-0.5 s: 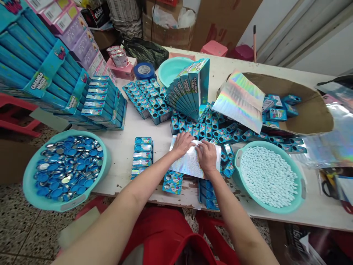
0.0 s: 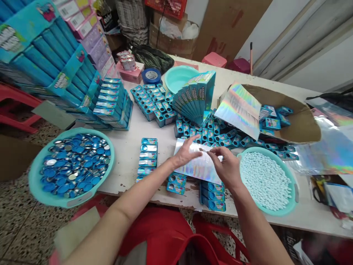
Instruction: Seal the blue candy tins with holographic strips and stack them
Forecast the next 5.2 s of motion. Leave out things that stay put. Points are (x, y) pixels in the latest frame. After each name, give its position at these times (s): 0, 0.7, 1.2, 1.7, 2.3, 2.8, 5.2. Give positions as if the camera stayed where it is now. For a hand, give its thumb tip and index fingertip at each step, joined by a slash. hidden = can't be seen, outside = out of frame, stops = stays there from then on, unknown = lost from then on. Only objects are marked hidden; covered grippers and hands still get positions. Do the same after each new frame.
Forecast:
row of blue candy tins: (147, 158) (147, 158) (147, 158) (147, 158) (147, 158) (147, 158) (88, 74)
holographic sealing strip: (205, 151) (147, 148) (149, 148) (149, 148) (149, 148) hidden hidden
holographic sealing strip: hidden hidden hidden hidden (206, 150) (148, 143) hidden
left hand: (203, 150)/(202, 139) (140, 148)/(142, 147) (147, 147)/(143, 143) (191, 146)/(194, 140) (199, 147)/(201, 138) (144, 144)/(147, 141) (89, 89)/(75, 81)
right hand: (210, 152)/(211, 154) (151, 148)/(152, 147) (171, 146)/(169, 142) (196, 147)/(196, 141) (212, 151)/(211, 153) (157, 143)/(158, 145) (93, 76)/(107, 78)

